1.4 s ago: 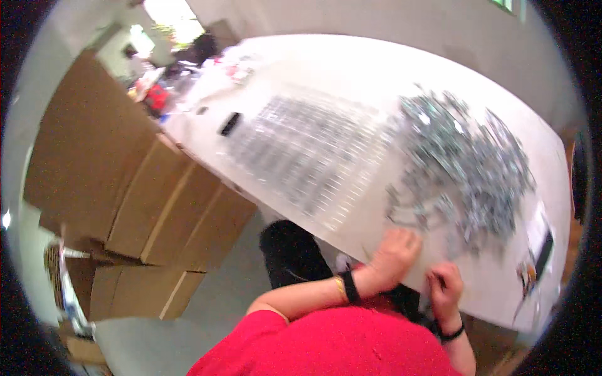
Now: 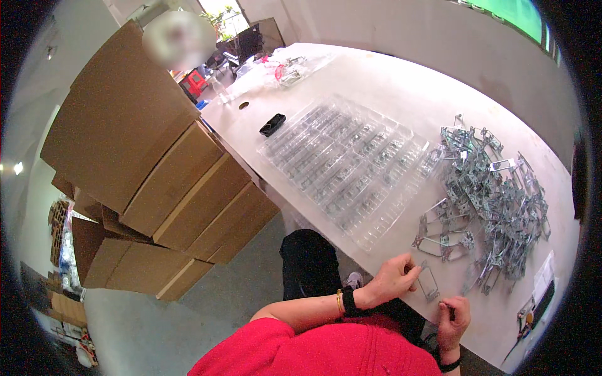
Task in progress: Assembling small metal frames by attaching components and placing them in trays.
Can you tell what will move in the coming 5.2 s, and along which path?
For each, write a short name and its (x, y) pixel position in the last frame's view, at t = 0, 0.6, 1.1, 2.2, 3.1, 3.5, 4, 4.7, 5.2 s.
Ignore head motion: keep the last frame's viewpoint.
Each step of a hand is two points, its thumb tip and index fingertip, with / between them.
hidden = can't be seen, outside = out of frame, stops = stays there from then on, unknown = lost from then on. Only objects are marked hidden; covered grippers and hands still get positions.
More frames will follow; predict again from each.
metal wire frame with end plates: (427, 281) (427, 280) (427, 283) (425, 285) (426, 292) (425, 293) (425, 293) (427, 287) (427, 287)
left hand: (421, 268)/(413, 274) (419, 267)/(412, 256) (414, 276)/(421, 256) (409, 288)/(418, 268) (409, 294)/(422, 277) (409, 296)/(422, 277) (409, 296)/(421, 278) (411, 292)/(420, 273) (411, 292)/(420, 274)

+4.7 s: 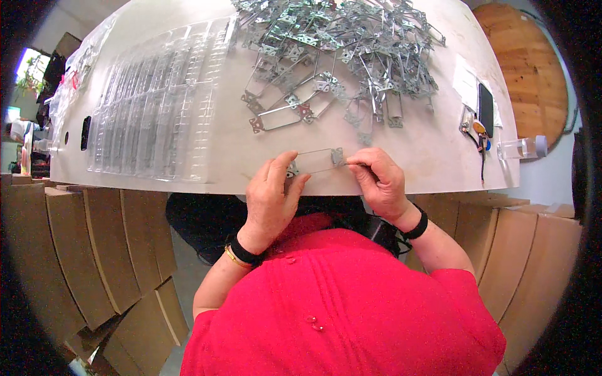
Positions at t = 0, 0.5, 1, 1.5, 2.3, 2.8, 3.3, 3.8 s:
metal wire frame with end plates: (315, 162) (315, 161) (315, 161) (314, 159) (314, 161) (310, 160) (320, 152) (324, 151)
small thin dark metal tool: (354, 164) (353, 164) (354, 165) (353, 169) (350, 178) (351, 177) (357, 173) (360, 169)
left hand: (302, 177)/(293, 153) (303, 177)/(294, 154) (304, 177)/(295, 154) (296, 171)/(281, 143) (296, 156)/(287, 141) (293, 152)/(282, 136) (297, 142)/(292, 136) (305, 151)/(312, 134)
right hand: (353, 166)/(352, 160) (349, 167)/(351, 161) (349, 167)/(351, 162) (348, 174)/(350, 170) (342, 183)/(345, 177) (344, 181)/(348, 176) (348, 177)/(351, 172) (350, 172)/(352, 168)

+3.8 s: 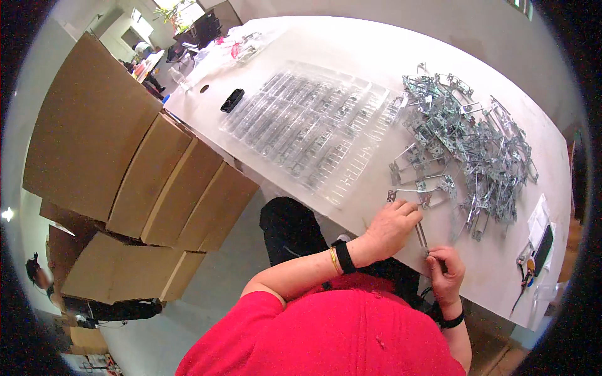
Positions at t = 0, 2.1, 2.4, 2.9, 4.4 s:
metal wire frame with end plates: (420, 233) (405, 231) (357, 197) (224, 117) (243, 113)
left hand: (407, 227)/(419, 217) (392, 244)/(389, 237) (359, 198)/(356, 191) (217, 126)/(215, 126) (227, 133)/(233, 121)

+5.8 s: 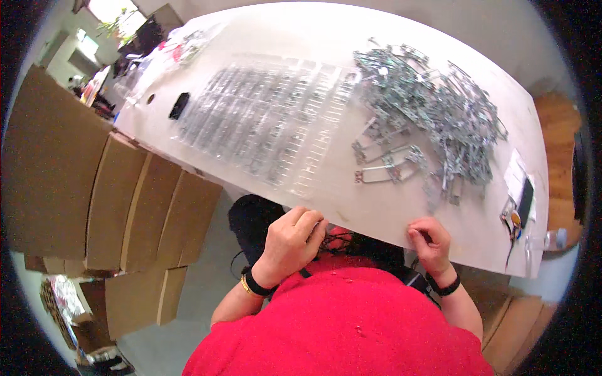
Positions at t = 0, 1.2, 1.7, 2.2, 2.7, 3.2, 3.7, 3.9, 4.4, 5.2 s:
metal wire frame with end plates: (377, 175) (382, 194) (395, 202) (409, 211) (375, 214) (381, 216) stops
small thin dark metal tool: (420, 232) (413, 233) (413, 234) (409, 228) (418, 224) (420, 216) (417, 213) stops
left hand: (322, 223)/(319, 219) (364, 195)/(366, 187) (396, 202)/(402, 188) (403, 198)/(407, 194) (361, 206)/(352, 196) (366, 207)/(356, 207) stops
right hand: (412, 231)/(415, 229) (404, 234)/(408, 232) (403, 235)/(408, 232) (405, 233)/(407, 228) (412, 227)/(412, 221) (417, 218)/(417, 211) (410, 215)/(413, 212) stops

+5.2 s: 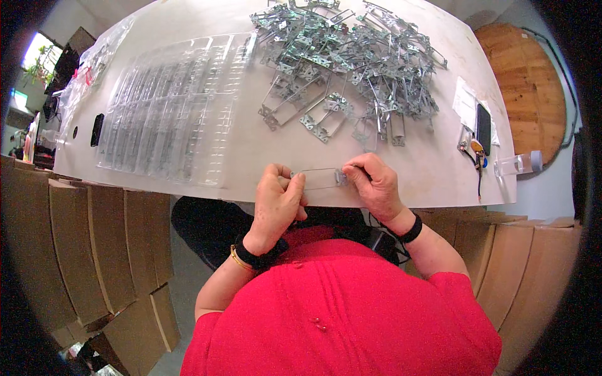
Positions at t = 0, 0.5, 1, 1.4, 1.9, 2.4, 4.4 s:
metal wire frame with end plates: (318, 179) (316, 179) (309, 168) (310, 169) (311, 170) (311, 170) (312, 174)
small thin dark metal tool: (354, 168) (354, 166) (350, 166) (349, 167) (349, 168) (349, 169) (341, 184)
left hand: (301, 173)/(291, 176) (300, 173)/(290, 177) (290, 168)/(283, 171) (292, 169)/(285, 171) (292, 169)/(285, 171) (293, 169)/(286, 170) (298, 167)/(290, 154)
right hand: (347, 171)/(349, 166) (348, 169)/(349, 165) (352, 168)/(347, 160) (347, 170)/(348, 162) (348, 171)/(346, 164) (347, 170)/(347, 165) (337, 186)/(337, 182)

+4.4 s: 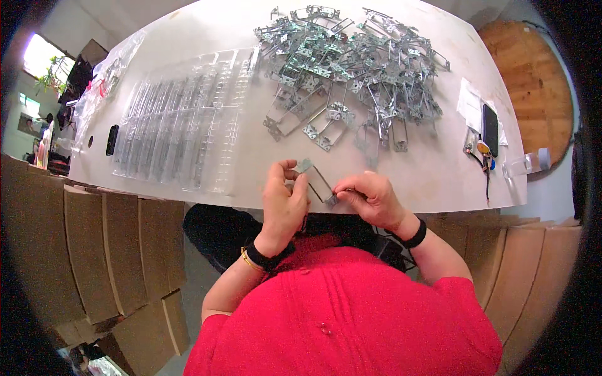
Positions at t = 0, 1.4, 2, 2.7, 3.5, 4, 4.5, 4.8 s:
small thin dark metal tool: (345, 191) (354, 177) (357, 169) (345, 159) (348, 165) (347, 164) (356, 171) (353, 174)
left hand: (304, 176)/(296, 163) (327, 183)/(312, 168) (312, 195)/(312, 168) (316, 196)/(313, 171) stops
right hand: (341, 193)/(341, 189) (352, 179)/(348, 175) (359, 173)/(352, 166) (340, 164)/(340, 156) (344, 168)/(343, 162) (340, 168)/(342, 163) (353, 174)/(352, 167) (350, 178)/(349, 170)

